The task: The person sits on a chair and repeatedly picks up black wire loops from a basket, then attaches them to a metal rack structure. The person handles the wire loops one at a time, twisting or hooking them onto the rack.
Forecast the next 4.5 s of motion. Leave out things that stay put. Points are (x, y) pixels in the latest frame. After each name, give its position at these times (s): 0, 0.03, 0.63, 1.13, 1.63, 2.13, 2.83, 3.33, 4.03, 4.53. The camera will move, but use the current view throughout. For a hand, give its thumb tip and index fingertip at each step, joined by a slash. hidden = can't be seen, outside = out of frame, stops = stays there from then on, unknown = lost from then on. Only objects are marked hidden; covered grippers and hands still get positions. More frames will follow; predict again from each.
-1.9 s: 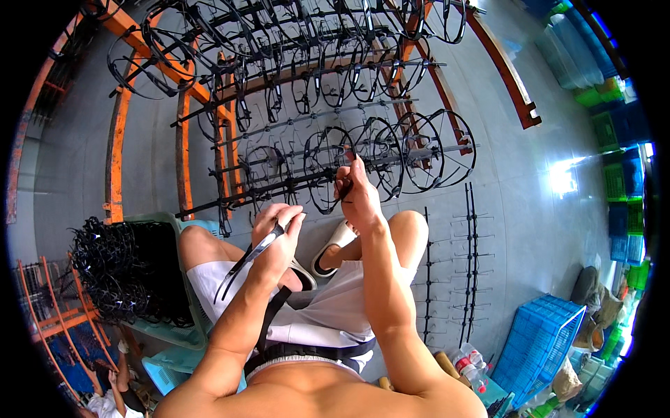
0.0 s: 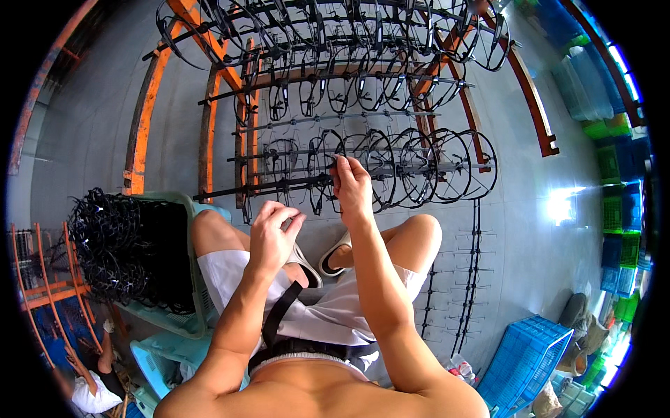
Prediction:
black wire loop: (327, 170) (326, 170) (327, 170) (332, 172) hidden hidden hidden hidden (280, 181) (280, 181)
bunch of black wire loops: hidden hidden hidden hidden hidden (128, 234) (158, 257) (190, 284) (229, 287) (209, 266)
black wire loop: hidden hidden hidden hidden hidden hidden hidden hidden (248, 277) (332, 188)
left hand: (300, 220)/(295, 211) (300, 221)/(295, 213) (294, 215)/(292, 210) (299, 203)/(296, 198) (267, 212)/(261, 207) (133, 230)/(129, 220) (162, 273)/(161, 262) (176, 280)/(178, 265) (233, 262)/(259, 254) (243, 235)/(239, 220)
right hand: (342, 159)/(333, 160) (340, 159)/(331, 160) (342, 153)/(332, 157) (347, 193)/(340, 183) (362, 195)/(373, 175) (229, 256)/(225, 247) (160, 257)/(164, 260) (210, 270)/(215, 267) (264, 284)/(264, 267) (339, 221)/(328, 206)

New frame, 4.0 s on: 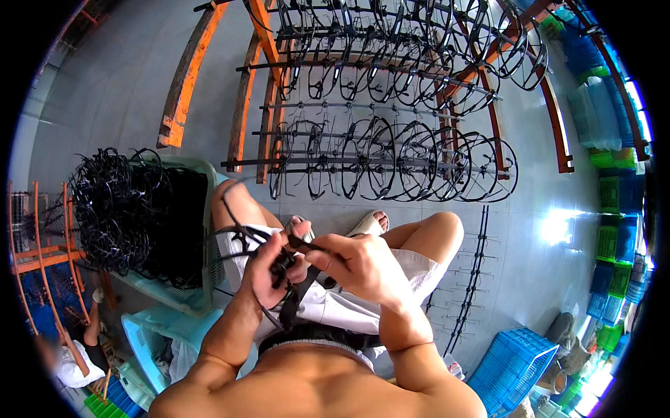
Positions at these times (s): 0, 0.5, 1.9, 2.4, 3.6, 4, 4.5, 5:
bunch of black wire loops: (267, 261) (239, 238) (251, 215) (238, 220) (222, 234) (206, 268) (211, 229) (179, 251)
black wire loop: (293, 251) (389, 171) (342, 161) stops
black wire loop: hidden hidden hidden hidden (257, 231) (251, 254) (237, 221) (326, 225)
left hand: (274, 235)/(300, 229) (281, 209)/(277, 192) (297, 192)/(293, 190) (275, 199)/(277, 192) (229, 241)/(240, 207) (191, 240)/(218, 210) (263, 248)/(233, 194) (189, 208)/(190, 204)
right hand: (312, 260)/(310, 242) (391, 204)/(381, 188) (340, 194)/(347, 175) (313, 219)/(327, 191) (306, 248)/(272, 240) (314, 241)/(292, 261) (305, 234)/(284, 246) (379, 247)/(349, 238)

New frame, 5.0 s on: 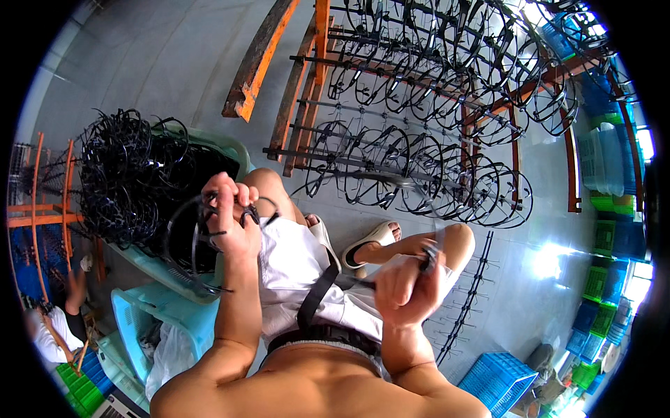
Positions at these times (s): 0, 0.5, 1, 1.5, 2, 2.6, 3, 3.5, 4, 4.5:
black rod with wire hooks: (396, 173) (396, 173) (396, 173) (396, 173) (396, 173) (396, 173) (396, 173) (411, 174) (404, 171) hidden
bunch of black wire loops: (215, 235) (282, 223) (282, 224) (284, 223) (281, 219) (271, 221) (265, 208) (291, 209) (256, 181) hidden
black wire loop: (393, 230) (345, 159) (341, 155) (345, 157) (342, 159) (340, 158) (340, 158) hidden hidden hidden
left hand: (235, 189)/(235, 185) (333, 202)/(335, 191) (330, 204)/(332, 199) (334, 205)/(332, 196) (337, 195)/(334, 188) (309, 178)/(306, 171) (319, 188)/(314, 180) (320, 180)/(320, 184) (276, 164)/(284, 149) unknown
right hand: (434, 256)/(412, 245) (374, 170)/(366, 156) (365, 162)/(358, 151) (368, 171)/(360, 157) (347, 200)/(350, 179) (382, 238)/(383, 209) (518, 237)/(519, 229) (508, 216)/(518, 197) (525, 208)/(528, 207) (624, 290)/(631, 291)

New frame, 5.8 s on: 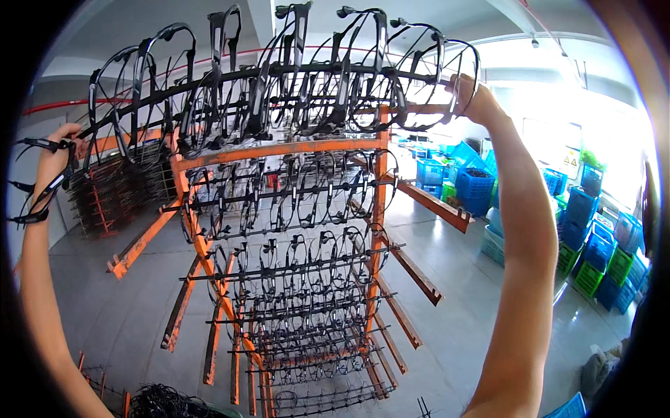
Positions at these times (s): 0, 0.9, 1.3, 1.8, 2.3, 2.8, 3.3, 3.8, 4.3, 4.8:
black rod with wire hooks: hidden (326, 401) (328, 407) (333, 409) (339, 417) outside (351, 415) (328, 404) (310, 403) (327, 396)
bunch of black wire loops: (42, 178) outside outside outside outside outside outside outside outside outside
left hand: (75, 139)/(78, 128) (271, 414)/(272, 412) (276, 414)/(275, 416) outside outside outside outside (288, 411)/(290, 414) (292, 411)/(290, 416) (297, 417)/(295, 417)
right hand: (451, 109)/(459, 87) (381, 372)/(383, 374) (375, 400)/(385, 400) (377, 401)/(374, 403) outside outside (410, 403)/(409, 405) (387, 390)/(384, 390) (390, 393)/(389, 395) (395, 393)/(401, 392)

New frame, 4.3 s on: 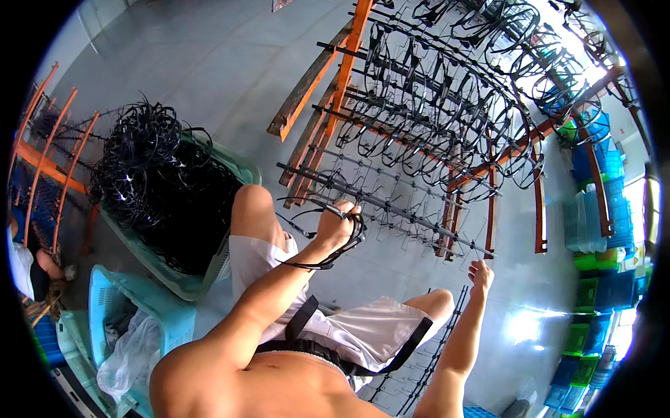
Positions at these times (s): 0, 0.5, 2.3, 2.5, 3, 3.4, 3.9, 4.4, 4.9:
bunch of black wire loops: (327, 232) (328, 241) (275, 268) hidden hidden hidden (278, 196) (265, 219) (260, 222)
black wire loop: hidden hidden hidden hidden hidden (309, 237) (322, 178) (323, 180) (320, 185)
left hand: (360, 208)/(351, 215) (363, 223)/(357, 221) (297, 292)/(321, 287) (283, 293)/(297, 264) (278, 257)/(278, 245) (261, 196)/(258, 208) (309, 209)/(302, 199) (313, 213)/(310, 198) (318, 217)/(316, 208)
right hand: (481, 262)/(474, 263) (485, 266)/(486, 270) (315, 251)/(302, 259) (330, 234)/(320, 243) (327, 244)/(317, 259) (339, 247)/(325, 235) (325, 163)/(326, 167) (322, 174)/(324, 178) (318, 179)/(321, 183)

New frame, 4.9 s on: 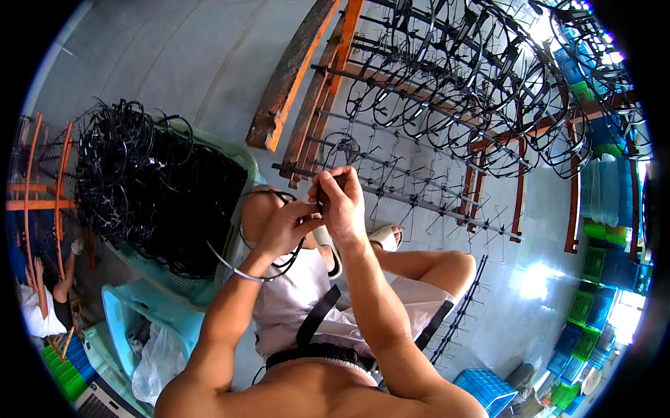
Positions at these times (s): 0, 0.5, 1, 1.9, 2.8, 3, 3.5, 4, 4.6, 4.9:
bunch of black wire loops: (260, 238) (265, 246) (291, 269) (330, 245) (331, 247) (329, 249) (337, 265) hidden hidden hidden
black wire loop: (330, 180) (337, 178) (346, 179) stops
black wire loop: hidden hidden (325, 254) (380, 188) (388, 190) (390, 190) (390, 195) (390, 195) (387, 190) (384, 190)
black wire loop: hidden hidden hidden (330, 245) (331, 247) (329, 249) (337, 265) (461, 252) (411, 192) (415, 192)
left hand: (330, 223)/(327, 209) (325, 219)/(323, 205) (323, 242)/(333, 221) (372, 232)/(364, 203) (378, 235)/(379, 220) (378, 235)/(376, 221) (373, 243)/(371, 229) (377, 276)/(377, 244) (390, 233)/(379, 228) (382, 227)/(373, 222)
right hand: (326, 172)/(331, 175) (337, 186)/(350, 179) (327, 261)/(320, 256) (372, 178)/(384, 165) (362, 201)/(384, 188) (366, 203)/(385, 188) (395, 209)/(409, 195) (494, 269)/(480, 265) (414, 180)/(405, 181) (415, 186)/(408, 182)

